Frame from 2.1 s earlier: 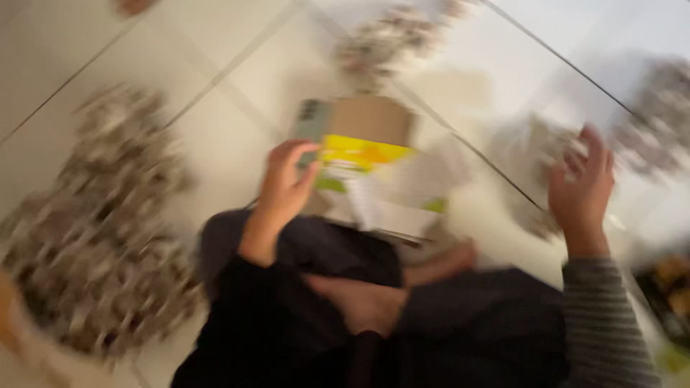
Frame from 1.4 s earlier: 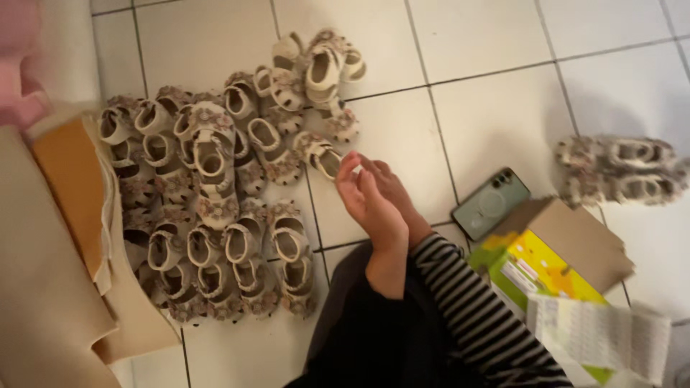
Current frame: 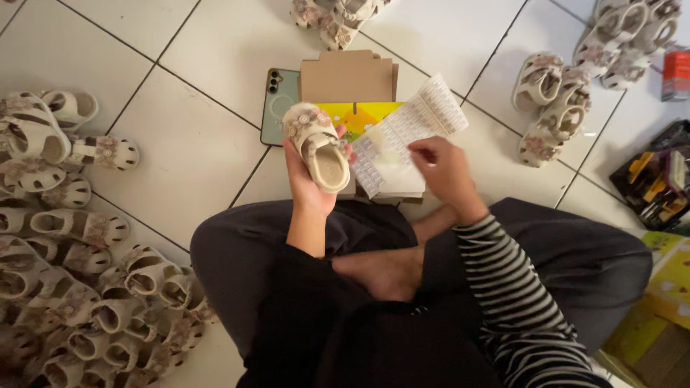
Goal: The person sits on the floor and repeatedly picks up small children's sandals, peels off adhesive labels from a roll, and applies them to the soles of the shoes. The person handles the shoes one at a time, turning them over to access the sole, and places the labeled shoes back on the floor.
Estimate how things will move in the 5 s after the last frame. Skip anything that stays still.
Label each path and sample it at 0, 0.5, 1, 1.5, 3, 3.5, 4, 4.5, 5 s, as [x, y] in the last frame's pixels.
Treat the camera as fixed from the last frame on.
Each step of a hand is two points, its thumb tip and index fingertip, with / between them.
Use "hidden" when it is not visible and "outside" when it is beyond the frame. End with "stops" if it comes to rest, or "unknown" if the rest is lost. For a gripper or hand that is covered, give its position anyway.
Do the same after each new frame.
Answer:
cream floral child's sandal: [317, 147] [316, 144] [322, 142] [318, 138] [332, 141] [334, 136] outside outside outside
left hand: [281, 141]/[322, 119] [282, 137]/[313, 115] [289, 135]/[319, 116] [282, 133]/[319, 109] [295, 129]/[338, 110] [300, 120]/[335, 108] [311, 89]/[332, 82] [312, 102]/[326, 98] [324, 75]/[338, 71]
right hand: [414, 150]/[412, 142] [370, 149]/[368, 140] [371, 149]/[376, 144] [375, 142]/[377, 125] [373, 157]/[344, 141] [351, 154]/[342, 132] outside outside [448, 57]/[437, 54]

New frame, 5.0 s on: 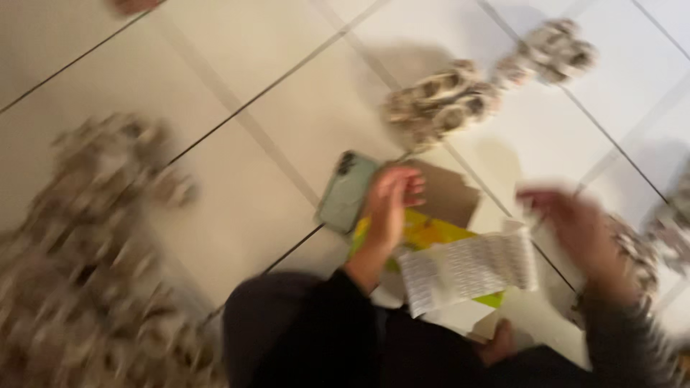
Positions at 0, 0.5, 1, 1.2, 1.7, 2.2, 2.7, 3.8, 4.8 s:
cream floral child's sandal: [170, 185] [170, 185] [179, 164] [270, 181] [434, 293] [396, 293] [380, 249] [412, 276] [404, 272]
white strip of adhesive labels: [467, 269] [467, 269] [467, 269] [467, 269] [467, 269] [467, 269] [465, 253] [469, 259] [469, 259]
left hand: [403, 175]/[416, 173] [243, 164]/[215, 153] [224, 166]/[203, 159] [293, 175]/[268, 154] [367, 243]/[403, 236] [356, 259]/[381, 238] [339, 225]/[377, 212] [369, 231]/[422, 242] [363, 234]/[412, 245]
right hand: [535, 202]/[522, 193] [431, 275]/[423, 263] [455, 300]/[449, 289] [440, 299]/[441, 281] [439, 326]/[449, 281] [418, 324]/[428, 300] [423, 268]/[429, 254] [435, 306]/[427, 286] [433, 305]/[413, 283]

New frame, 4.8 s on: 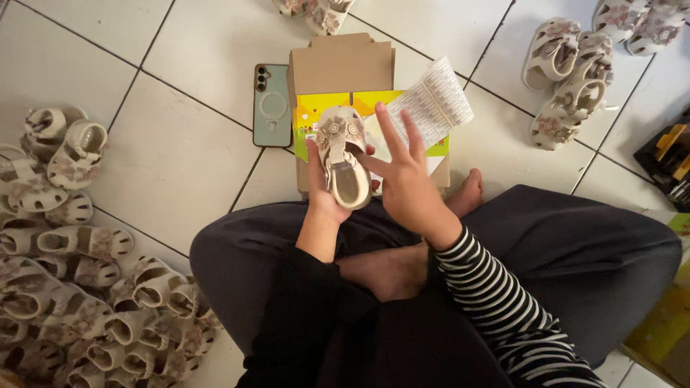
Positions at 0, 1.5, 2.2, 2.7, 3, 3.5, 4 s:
cream floral child's sandal: [344, 156] [537, 128] [515, 110] [527, 96] [535, 89] hidden hidden
cream floral child's sandal: [78, 154] [78, 154] [78, 154] [78, 154] [78, 154] [78, 154] [91, 145]
left hand: [303, 142]/[354, 134] [363, 180]/[383, 150] [331, 177]/[352, 151] [323, 163]/[343, 136] [315, 157]/[329, 134] [178, 145]/[189, 121] [138, 226]/[131, 220]
right hand: [387, 180]/[358, 165] [561, 123]/[559, 115] [471, 133]/[494, 133] [481, 121]/[503, 117] [503, 108]/[528, 100] [345, 125]/[340, 112] [157, 161]/[130, 150]

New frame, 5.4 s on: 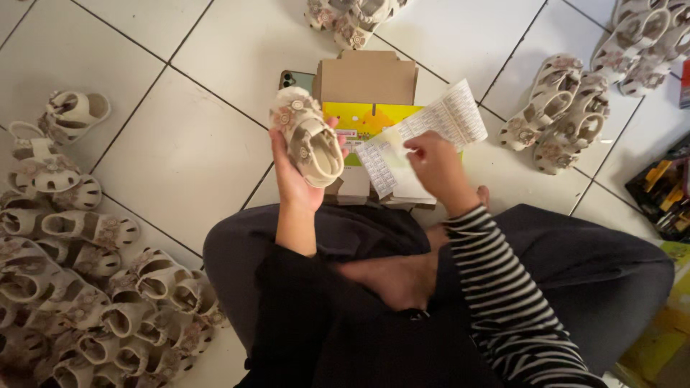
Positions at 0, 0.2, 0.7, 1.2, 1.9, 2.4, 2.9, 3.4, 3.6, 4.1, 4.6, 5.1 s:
left hand: [269, 133]/[315, 113] [272, 133]/[322, 114] [277, 134]/[325, 115] [281, 133]/[330, 116] [280, 134]/[328, 116] [279, 134]/[326, 116] [278, 135]/[326, 118] [277, 136]/[325, 117] [279, 135]/[326, 115] [278, 134]/[324, 114] [279, 135]/[325, 117] [276, 139]/[322, 120]
right hand: [409, 153]/[406, 145] [391, 167]/[391, 157] [370, 173]/[384, 159] [371, 172]/[382, 160] [370, 172]/[382, 162] [370, 171]/[384, 161] [371, 173]/[383, 164] [371, 174]/[383, 157] [370, 172]/[381, 159] [370, 171]/[382, 159] [367, 170]/[385, 152] [371, 172]/[389, 154]

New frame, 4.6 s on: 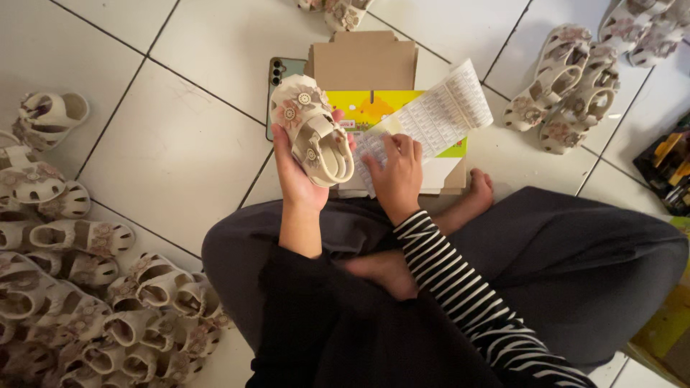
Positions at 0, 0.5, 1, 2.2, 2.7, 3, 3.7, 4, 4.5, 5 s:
cream floral child's sandal: [312, 130] [310, 132] [311, 132] [312, 131] [322, 135] [330, 140] stops
left hand: [271, 128]/[318, 104] [268, 132]/[315, 108] [268, 130]/[315, 105] [265, 129]/[315, 105] [277, 129]/[331, 108] [281, 131]/[341, 111] [287, 129]/[344, 114] [287, 129]/[344, 113] [284, 129]/[342, 111] [285, 131]/[330, 113]
right hand: [366, 159]/[384, 138] [370, 160]/[388, 140] [370, 162]/[382, 147] [383, 149]/[384, 143] [389, 151]/[382, 133] [380, 168]/[357, 147] [373, 166]/[352, 143] [375, 165]/[352, 142] [376, 164]/[347, 144] [359, 171]/[336, 142]

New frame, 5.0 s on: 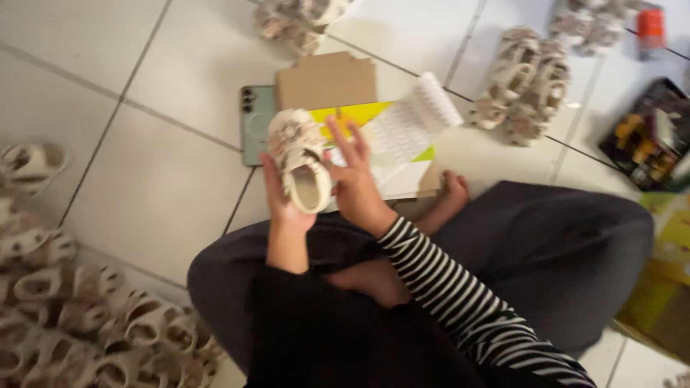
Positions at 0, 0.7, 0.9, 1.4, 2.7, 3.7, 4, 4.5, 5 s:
cream floral child's sandal: [300, 160] [367, 165] [443, 127] [574, 95] hidden [571, 86] stops
cream floral child's sandal: [32, 166] [32, 166] [32, 166] [32, 166] [32, 166] [176, 98] [229, 129] [300, 171] [322, 145]
left hand: [259, 156]/[301, 133] [321, 167]/[339, 148] [322, 168]/[336, 147] [249, 157]/[257, 149] [78, 161]/[16, 163] [151, 129]/[172, 106] [190, 175]/[217, 134] [258, 178]/[264, 171] [296, 159]/[305, 139]
right hand: [336, 186]/[309, 161] [397, 187]/[383, 160] [483, 137]/[462, 128] [583, 90]/[580, 90] [382, 205]/[373, 201] [383, 189]/[373, 178] [397, 186]/[386, 172] [395, 163]/[392, 156] [363, 188]/[373, 169]

